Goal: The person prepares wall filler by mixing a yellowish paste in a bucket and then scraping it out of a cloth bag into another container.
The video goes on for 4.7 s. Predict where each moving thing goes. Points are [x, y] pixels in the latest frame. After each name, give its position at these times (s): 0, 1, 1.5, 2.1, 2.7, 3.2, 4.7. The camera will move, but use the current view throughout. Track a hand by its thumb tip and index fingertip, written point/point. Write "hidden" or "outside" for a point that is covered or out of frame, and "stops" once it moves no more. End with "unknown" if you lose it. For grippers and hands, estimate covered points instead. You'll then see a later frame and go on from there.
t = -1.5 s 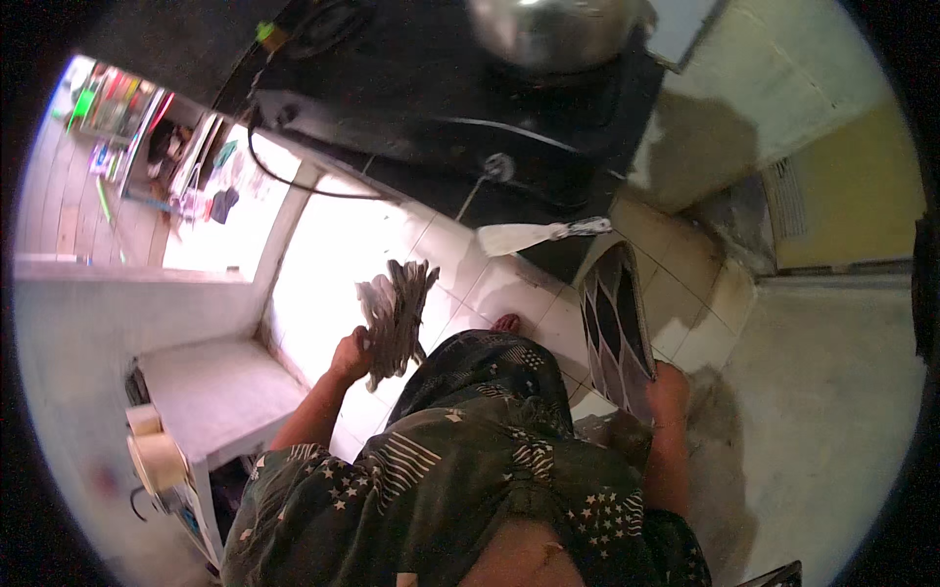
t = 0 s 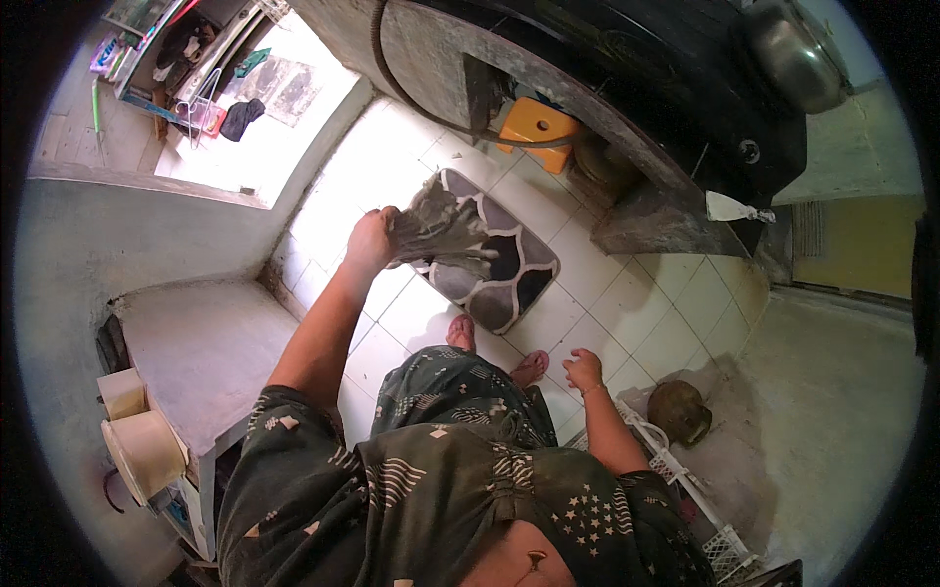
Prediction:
shaggy grey rag mat: [438, 232] [486, 275] stops
pale yellow plastic bucket: [144, 455] [144, 455] [144, 455] [144, 455] [144, 455] [140, 453] [298, 478]
crumpled white tissue: hidden [428, 384] [274, 514] outside [152, 492] [153, 485] hidden
left hand: [392, 233]/[397, 220] [450, 377]/[448, 380] unknown
right hand: [563, 362]/[570, 354] [618, 366]/[621, 359] [573, 376]/[575, 375] [547, 330]/[553, 329] [564, 354]/[570, 346] [523, 396]/[526, 392] [422, 529]/[427, 527]

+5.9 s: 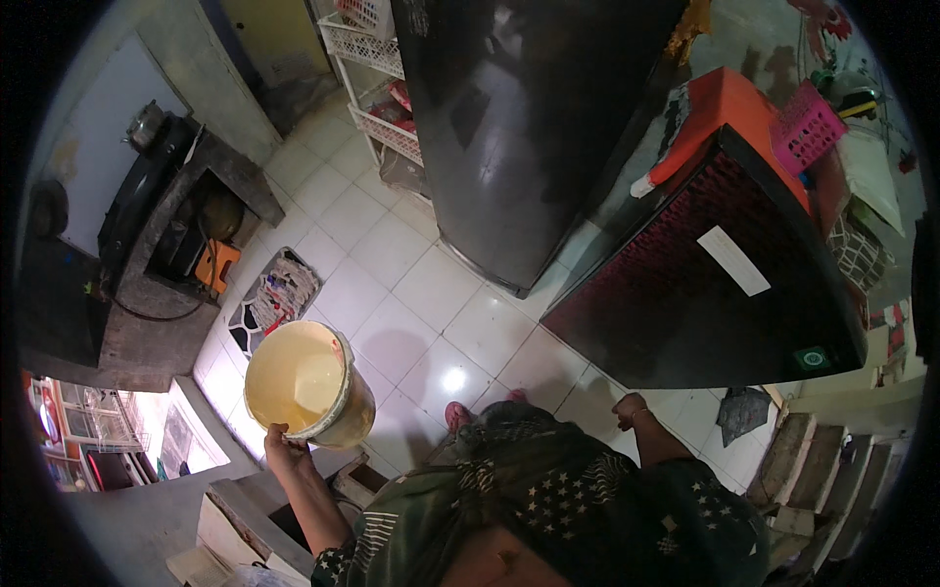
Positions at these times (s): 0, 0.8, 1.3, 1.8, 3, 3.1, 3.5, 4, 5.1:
pale yellow plastic bucket: [308, 384] [412, 427] [465, 451] [514, 469] [647, 477] [657, 466] [688, 436] [726, 420] [779, 374]
left hand: [282, 421]/[280, 419] [394, 474]/[389, 464] [454, 484]/[448, 474] [502, 495]/[503, 485] [662, 446]/[653, 442] [673, 431]/[665, 428] [712, 400]/[704, 396] [742, 406]/[734, 403] [792, 378]/[783, 366]
right hand: [612, 417]/[614, 412] [690, 424]/[693, 428] [678, 429]/[679, 435] [724, 446]/[724, 446] [761, 435]/[762, 436] [765, 434]/[766, 434] [786, 423]/[786, 426] [812, 406]/[810, 409] [826, 403]/[822, 405]

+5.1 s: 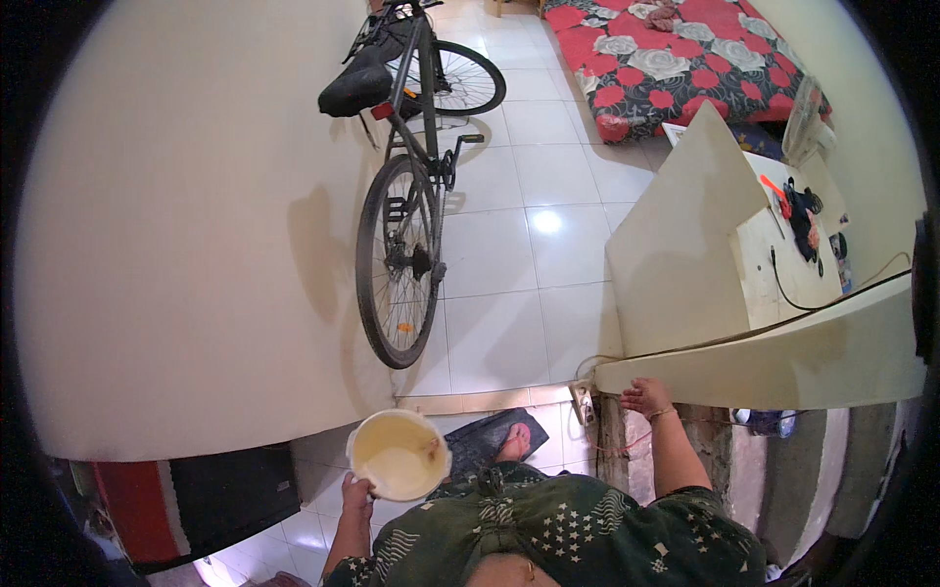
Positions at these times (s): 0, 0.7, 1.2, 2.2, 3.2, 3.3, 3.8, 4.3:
pale yellow plastic bucket: [398, 455] [489, 206] [518, 119] [524, 28] outside outside outside outside
left hand: [370, 485]/[358, 467] [446, 232]/[439, 220] [484, 123]/[476, 122] [504, 30]/[497, 32] outside outside outside outside
right hand: [632, 381]/[630, 382] [621, 414]/[620, 416] [608, 354]/[609, 357] [632, 162]/[630, 171] [618, 91]/[623, 95] [625, 103]/[629, 106] [623, 48]/[626, 53] [609, 57]/[609, 60]

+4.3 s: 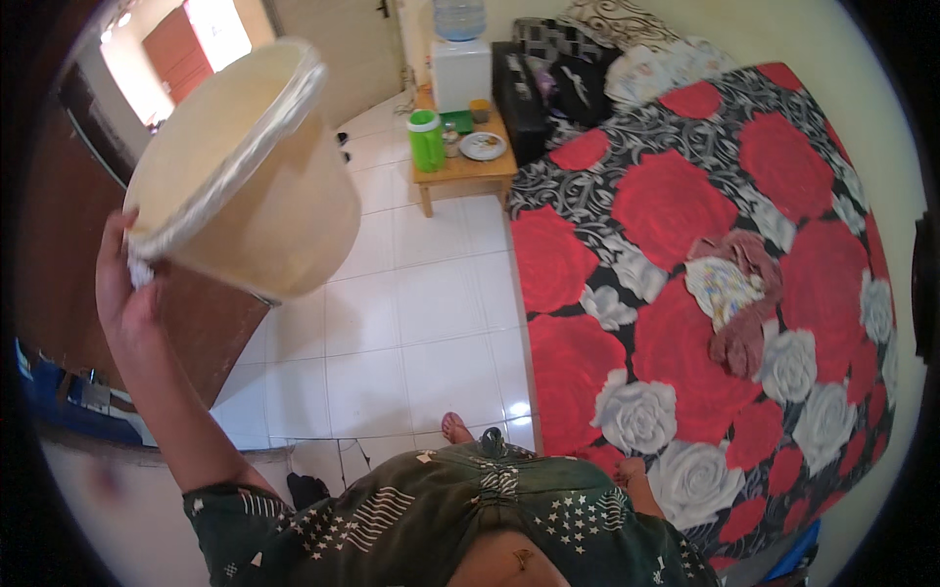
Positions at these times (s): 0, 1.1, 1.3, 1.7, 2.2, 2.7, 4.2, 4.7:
pale yellow plastic bucket: [247, 176] [269, 50] [255, 51] [246, 46] [227, 37] [214, 50] [160, 81] [151, 94]
crumpled white tissue: [141, 270] [209, 67] [202, 67] [205, 64] [187, 49] [172, 61] hidden hidden
left hand: [133, 214]/[144, 201] [211, 44]/[207, 49] [204, 47]/[202, 51] [203, 46]/[202, 49] [187, 31]/[192, 31] [171, 50]/[173, 48] [145, 78]/[147, 78] [139, 88]/[141, 89]
right hand: [613, 465]/[612, 468] [507, 234]/[512, 237] [484, 267]/[488, 269] [442, 199]/[448, 201] [380, 143]/[383, 145] [355, 151]/[359, 151] [251, 115]/[254, 111] [224, 108]/[225, 105]

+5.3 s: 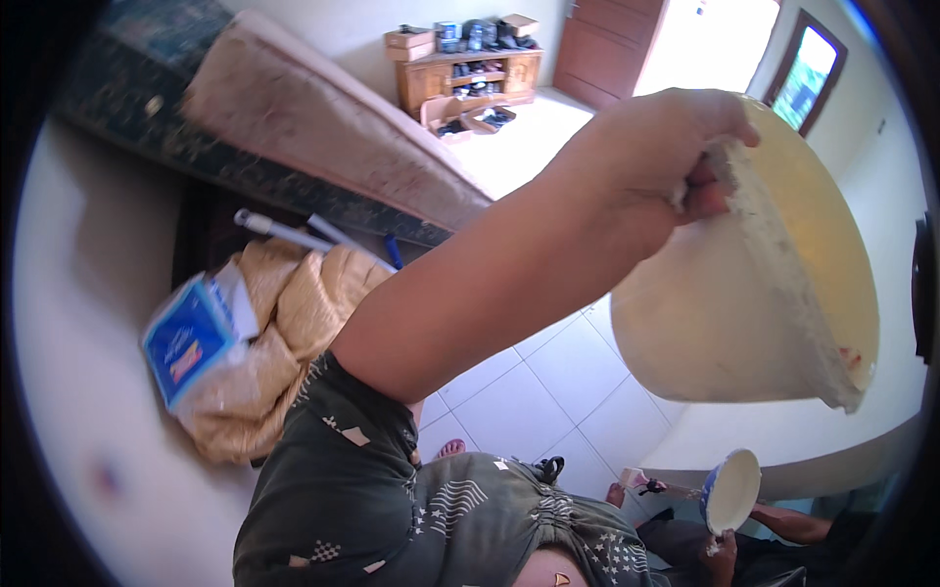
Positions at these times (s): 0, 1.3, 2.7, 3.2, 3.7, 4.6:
pale yellow plastic bucket: [749, 271] [647, 184] [677, 241] [672, 263] stops
crumpled white tissue: hidden [623, 151] hidden [636, 233] hidden hidden
left hand: [741, 125]/[728, 135] [630, 161]/[629, 158] [645, 217]/[643, 217] [639, 238]/[637, 238] [634, 236]/[632, 236] [628, 242]/[626, 242]
right hand: [703, 537]/[710, 531] [675, 238]/[664, 244] [670, 267]/[670, 271] [663, 285]/[663, 290] [667, 291]/[663, 294] [706, 329]/[703, 332]

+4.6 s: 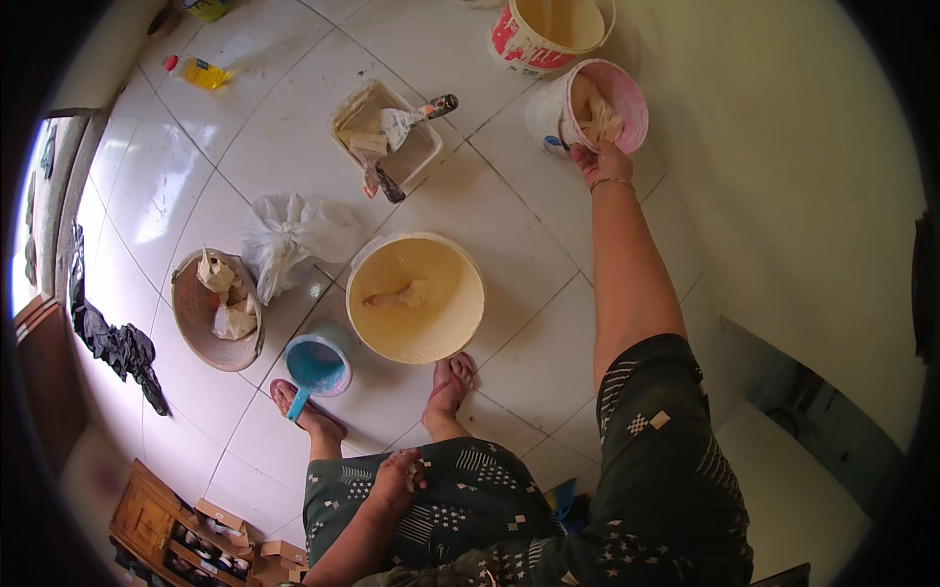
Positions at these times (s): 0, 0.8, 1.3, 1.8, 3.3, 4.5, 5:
small pink and white tub: [593, 110] [542, 268] stops
paint-covered brush: [398, 296] [398, 296] [398, 296] [398, 296] [416, 282] [442, 344] [436, 363]
crumpled white tissue: hidden [413, 466] [401, 453] [411, 446] [411, 445] [398, 434] [404, 380]
left hand: [416, 453]/[419, 455] [422, 451]/[424, 456] [415, 446]/[419, 452] [427, 440]/[429, 446] [423, 441]/[425, 445] [408, 427]/[414, 426] [404, 372]/[409, 356]
right hand: [596, 138]/[591, 140] [559, 315]/[577, 309] [542, 261]/[553, 245] [521, 265]/[524, 256] [419, 281]/[433, 277] [461, 382]/[463, 367] [458, 395]/[450, 372]

